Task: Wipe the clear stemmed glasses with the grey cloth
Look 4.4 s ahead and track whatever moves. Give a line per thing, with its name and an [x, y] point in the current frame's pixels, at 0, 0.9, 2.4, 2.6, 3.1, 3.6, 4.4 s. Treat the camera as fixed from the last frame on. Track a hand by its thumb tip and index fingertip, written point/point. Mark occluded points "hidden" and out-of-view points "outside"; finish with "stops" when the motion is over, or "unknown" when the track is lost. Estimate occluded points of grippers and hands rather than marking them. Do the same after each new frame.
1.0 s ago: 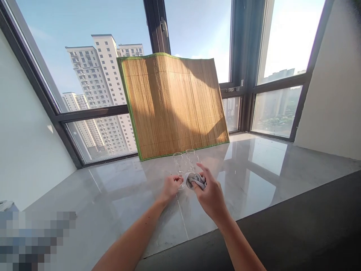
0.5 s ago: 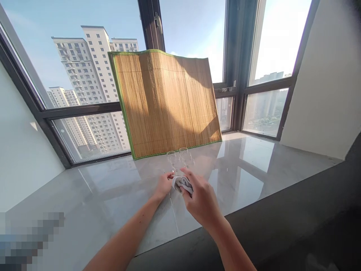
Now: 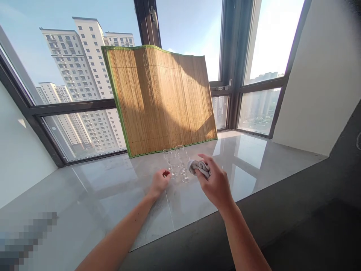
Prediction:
grey cloth: [199, 168] [207, 176] [194, 175] stops
clear stemmed glass: [171, 165] [147, 164] [133, 164] stops
clear stemmed glass: [181, 168] [181, 168] [142, 175] [134, 173] stops
clear stemmed glass: [168, 157] [168, 157] [168, 157] [168, 157] [168, 157] [166, 159] [144, 163]
left hand: [170, 174]/[171, 174] [157, 179]/[155, 176] [152, 190]/[153, 187] [144, 190]/[142, 184] [163, 192]/[163, 188] [175, 174]/[172, 169] [169, 174]/[169, 173]
right hand: [201, 171]/[199, 157] [208, 176]/[209, 169] [195, 176]/[195, 170] stops

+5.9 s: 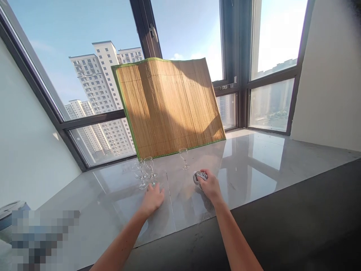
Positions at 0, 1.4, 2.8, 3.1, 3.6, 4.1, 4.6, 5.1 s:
grey cloth: [200, 177] [201, 177] [184, 181] [185, 173] [184, 177] [184, 178] [192, 166] [178, 182]
clear stemmed glass: [183, 158] [145, 180] [180, 176] [178, 176] [178, 179] [179, 178] [179, 175] [162, 166]
left hand: [165, 191]/[163, 187] [146, 202]/[148, 197] [173, 182]/[173, 185] [170, 182]/[173, 182] [171, 182]/[174, 180] [172, 181]/[175, 180] [173, 180]/[174, 181] [170, 174]/[173, 175]
right hand: [200, 177]/[200, 172] [200, 177]/[200, 173] [188, 185]/[187, 164] [191, 176]/[189, 160] [189, 181]/[187, 167] [188, 179]/[186, 169] [191, 165]/[198, 162] [180, 182]/[181, 175]

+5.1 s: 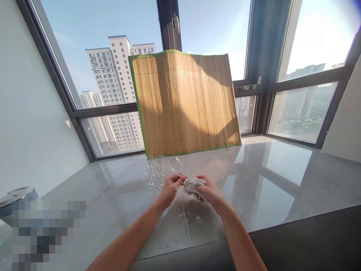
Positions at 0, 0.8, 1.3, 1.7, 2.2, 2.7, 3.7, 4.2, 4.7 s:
grey cloth: [193, 187] [197, 186] [193, 193] [185, 191] [184, 188] [192, 184] [190, 184] [190, 186] [191, 182]
clear stemmed glass: [177, 167] [181, 172] [188, 168] [188, 168] [188, 167] [196, 160] stops
left hand: [185, 177]/[187, 179] [186, 183]/[186, 182] [172, 173]/[173, 172] [161, 171]/[151, 163] [163, 171]/[155, 164] [167, 173]/[158, 164] [165, 176]/[154, 175] unknown
right hand: [196, 187]/[196, 179] [200, 187]/[200, 173] [196, 196]/[190, 183] [188, 194]/[186, 185] [186, 188]/[186, 185] [195, 182]/[192, 172] [197, 190]/[193, 160] [195, 187]/[196, 160] [196, 184]/[198, 158]

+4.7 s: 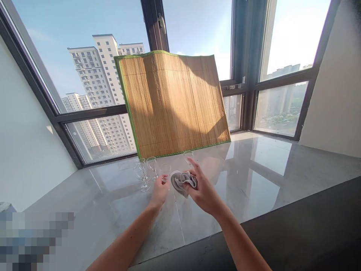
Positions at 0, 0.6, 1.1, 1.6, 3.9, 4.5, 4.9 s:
grey cloth: [183, 182] [190, 189] [183, 188] [193, 180] [187, 190] [190, 181] [192, 176]
clear stemmed glass: hidden [169, 171] [178, 187] [185, 180] [193, 163] stops
right hand: [187, 184]/[188, 158] [194, 188]/[192, 172] [191, 193]/[186, 170] [200, 183]/[195, 165] [189, 190]/[191, 171] unknown

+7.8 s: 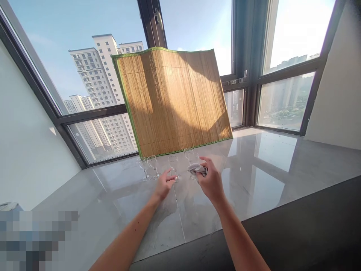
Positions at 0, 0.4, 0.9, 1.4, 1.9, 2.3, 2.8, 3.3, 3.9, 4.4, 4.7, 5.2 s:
grey cloth: [197, 170] [195, 173] [192, 173] [191, 175] [186, 178] [196, 178] [193, 177] [194, 178] [196, 174] [205, 170] stops
clear stemmed glass: [153, 166] [153, 166] [151, 165] [157, 167] [179, 177] [187, 182] [186, 183] [181, 173] [180, 172] [181, 171] stops
left hand: [175, 181]/[172, 170] [175, 184]/[179, 180] [155, 172]/[152, 168] [162, 172]/[161, 170] [173, 180]/[176, 179] [177, 181]/[181, 180] [177, 182]/[182, 182] [183, 182]/[181, 186] [182, 184]/[180, 179] [186, 191]/[187, 189] [185, 191]/[186, 185] [183, 191]/[184, 185]
right hand: [200, 171]/[199, 159] [199, 175]/[195, 163] [197, 176]/[193, 164] [196, 177]/[193, 162] [193, 180]/[187, 162] [202, 181]/[194, 168] [199, 178]/[192, 163] [195, 176]/[193, 163] [197, 172]/[197, 160] [206, 168]/[210, 155] stops

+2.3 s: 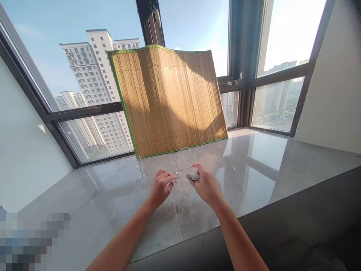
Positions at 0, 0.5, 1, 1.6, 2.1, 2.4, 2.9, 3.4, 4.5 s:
grey cloth: [193, 177] [190, 176] [191, 177] [193, 174] [202, 169] [203, 169] [202, 169] [200, 170] [204, 169]
clear stemmed glass: [184, 181] [183, 182] [178, 173] [177, 171] [178, 170] [178, 169] [178, 168] stops
left hand: [174, 180]/[178, 180] [174, 181]/[179, 181] [180, 181]/[178, 185] [179, 183]/[177, 179] [183, 191]/[184, 188] [182, 190]/[183, 185] [180, 191]/[181, 184] [180, 189]/[181, 178] [182, 191]/[184, 184]
right hand: [199, 180]/[192, 167] [196, 177]/[190, 163] [193, 175]/[190, 162] [194, 171]/[195, 159] [203, 167]/[207, 155] [205, 166]/[208, 154] [204, 167]/[208, 154] [202, 168]/[206, 155] [205, 167]/[209, 155]

